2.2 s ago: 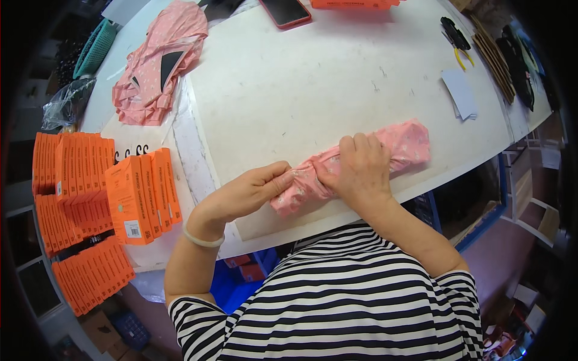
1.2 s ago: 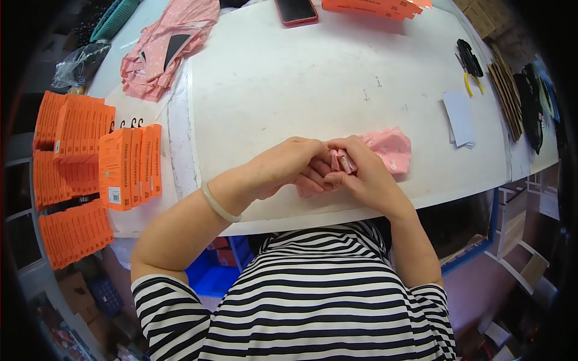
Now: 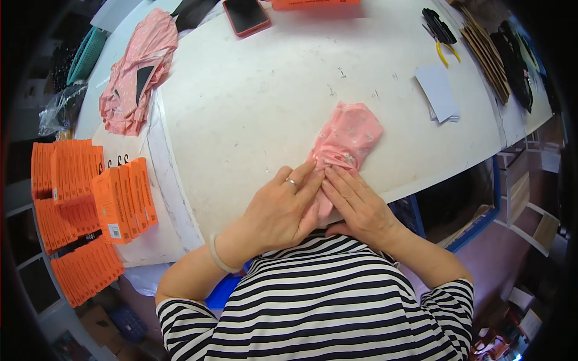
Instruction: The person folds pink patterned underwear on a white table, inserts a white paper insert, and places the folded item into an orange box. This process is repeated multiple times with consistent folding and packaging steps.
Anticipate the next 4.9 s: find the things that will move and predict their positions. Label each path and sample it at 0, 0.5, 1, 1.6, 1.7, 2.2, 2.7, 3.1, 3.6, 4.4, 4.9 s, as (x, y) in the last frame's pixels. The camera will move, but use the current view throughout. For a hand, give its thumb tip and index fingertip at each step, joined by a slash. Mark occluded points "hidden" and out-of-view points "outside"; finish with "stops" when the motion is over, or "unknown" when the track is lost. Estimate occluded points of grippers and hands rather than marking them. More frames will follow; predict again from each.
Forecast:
pink floral underwear: (337, 161) (333, 165) (333, 166) (333, 167) (333, 166) (332, 164) (335, 134) (331, 133) (350, 164) (366, 193) (330, 155)
left hand: (312, 202)/(322, 173) (331, 139)/(323, 136) (318, 141)/(313, 133) (322, 127)/(312, 121) (322, 126)/(313, 120) (315, 142)/(314, 127) (306, 153)/(308, 134) (302, 131)/(315, 108) (342, 155)/(368, 140) (341, 219)/(343, 191) (317, 163)/(313, 151)
right hand: (330, 226)/(326, 185) (337, 203)/(328, 183) (347, 203)/(335, 185) (347, 202)/(336, 187) (347, 200)/(335, 186) (349, 195)/(336, 183) (344, 142)/(357, 121) (344, 131)/(355, 119) (384, 208)/(375, 215) (374, 201)/(369, 179) (342, 168)/(334, 150)

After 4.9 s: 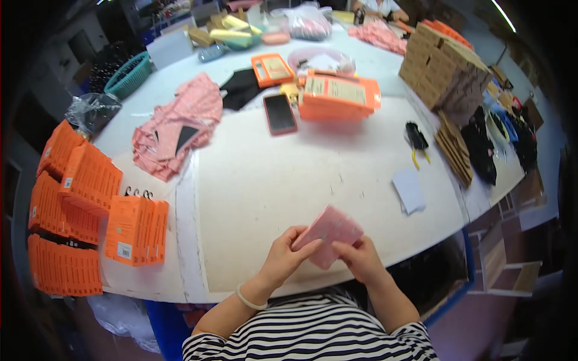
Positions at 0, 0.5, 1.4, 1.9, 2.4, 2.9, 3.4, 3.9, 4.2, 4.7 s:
pink floral underwear: (327, 236) (336, 189) (333, 184) (338, 189) (334, 243) (347, 218) (360, 210) (350, 223) (350, 211) (341, 238)
orange underwear box: (339, 89) (339, 89) (280, 122) (271, 222) (286, 246) (269, 238) (268, 243) (282, 230) (297, 231) (294, 244)
left hand: (317, 240)/(315, 232) (333, 171)/(328, 122) (301, 176)/(277, 108) (275, 258)/(254, 210) (278, 282)/(266, 221) (275, 275)/(252, 222) (281, 279)/(254, 226) (289, 267)/(267, 214) (293, 265)/(277, 216) (285, 276)/(278, 228)
right hand: (334, 245)/(329, 233) (342, 193)/(337, 181) (338, 189)/(336, 176) (346, 194)/(341, 185) (327, 245)/(319, 239) (354, 234)/(348, 212) (370, 227)/(363, 201) (356, 238)/(349, 210) (350, 229)/(349, 206) (333, 241)/(326, 240)

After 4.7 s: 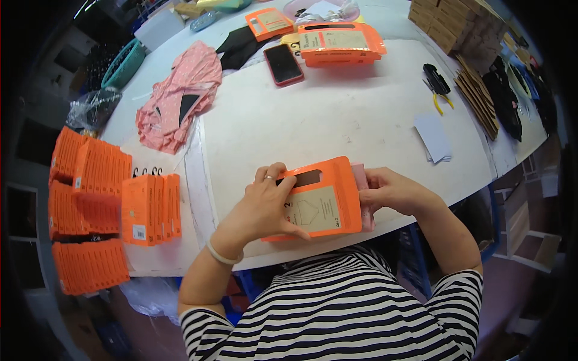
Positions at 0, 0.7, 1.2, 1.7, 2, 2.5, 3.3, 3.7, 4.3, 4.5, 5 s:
pink floral underwear: (362, 191) (333, 197) (315, 201) (312, 202) (312, 198) (315, 203) hidden hidden hidden hidden hidden
orange underwear box: (312, 200) (310, 224) (304, 226) (310, 225) (307, 221) (311, 222) (310, 233) (312, 235) (316, 232) stops
left hand: (304, 237)/(293, 184) (264, 231)/(284, 207) (284, 262)/(280, 222) (290, 264)/(293, 218) (308, 257)/(303, 216) (307, 258)/(310, 226) (290, 229)/(277, 200) (280, 200)/(281, 188) (288, 196)/(301, 192) (290, 199)/(304, 195) (292, 203)/(305, 198)
right hand: (353, 195)/(346, 194) (344, 212)/(336, 211) (337, 216)/(328, 214) (328, 212)/(321, 210) (330, 209)/(322, 202) (340, 216)/(341, 203) (340, 209)/(336, 189) (332, 177)/(330, 178) (333, 190)/(331, 191) (336, 193)/(336, 193) (338, 198)/(336, 196)

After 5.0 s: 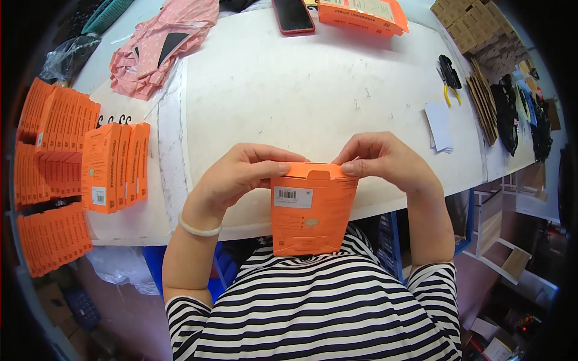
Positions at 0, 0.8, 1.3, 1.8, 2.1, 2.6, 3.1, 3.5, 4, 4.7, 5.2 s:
pink floral underwear: hidden hidden hidden hidden hidden (366, 175) (325, 180) (322, 179) (324, 181) hidden hidden
orange underwear box: (312, 208) (305, 209) (309, 211) (310, 210) (308, 210) (327, 174) (304, 158) (304, 156) (307, 157) (266, 138) (246, 144)
left hand: (288, 168)/(301, 163) (300, 189)/(290, 175) (309, 190)/(297, 170) (304, 176)/(295, 174) (301, 177)/(294, 176) (316, 235)/(314, 220) (278, 186)/(263, 160) (311, 209)/(282, 154) (307, 204)/(265, 146) (283, 200)/(275, 149) (281, 164)/(252, 119)
right hand: (343, 169)/(339, 166) (337, 174)/(334, 159) (322, 183)/(320, 171) (318, 173)/(319, 157) (318, 175)/(322, 169) (422, 198)/(409, 124) (344, 164)/(341, 162) (334, 153)/(331, 152) (344, 149)/(340, 148) (370, 129)/(365, 126) (372, 128)/(367, 128)

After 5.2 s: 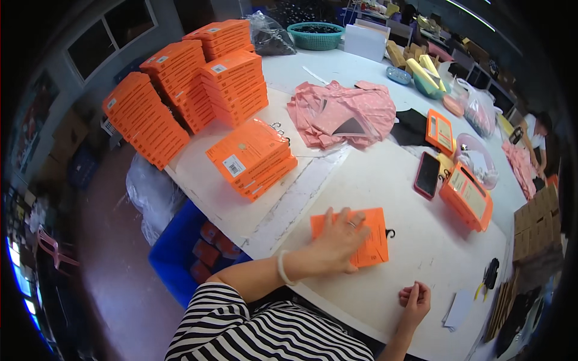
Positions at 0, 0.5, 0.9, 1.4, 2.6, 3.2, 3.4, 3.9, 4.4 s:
orange underwear box: (350, 238) (256, 141) (262, 142) stops
pink floral underwear with black gusset: (341, 114) (341, 114) (341, 114) (341, 114) (386, 150) (373, 271) (369, 272) (375, 275) (403, 272)
left hand: (355, 266)/(364, 227) (265, 162)/(264, 130) (293, 326)/(380, 279) outside (377, 188)/(382, 185) (366, 242)/(380, 239) (362, 243)/(376, 237) (351, 235)/(357, 229) (353, 221)/(354, 212)
right hand: (417, 285)/(415, 283) (414, 284)/(412, 282) (413, 286)/(411, 284) (413, 286)/(410, 284) (409, 274)/(409, 275) (400, 257)/(403, 244) (397, 260)/(401, 250) (415, 271)/(419, 271) (466, 267)/(471, 269)

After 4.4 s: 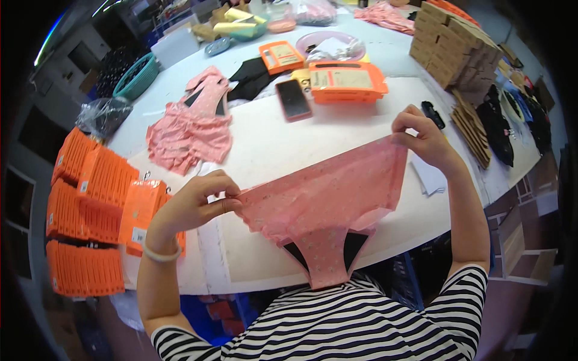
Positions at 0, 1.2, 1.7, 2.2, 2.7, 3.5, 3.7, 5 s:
pink floral underwear with black gusset: (323, 206) (413, 223) (358, 254) (301, 263) (286, 222) (281, 224) (287, 223) (326, 205)
left hand: (241, 208)/(237, 199) (311, 304)/(296, 299) (263, 332)/(258, 320) (121, 285)/(125, 303) (227, 207)/(224, 202) (235, 213)/(226, 207) (237, 207)/(226, 203) (260, 176)/(269, 164)
right hand: (391, 140)/(398, 137) (480, 51)/(480, 62) (502, 136)/(502, 137) (479, 247)/(493, 225) (350, 180)/(356, 174) (355, 179)/(361, 173) (355, 178)/(362, 172) (370, 150)/(374, 140)

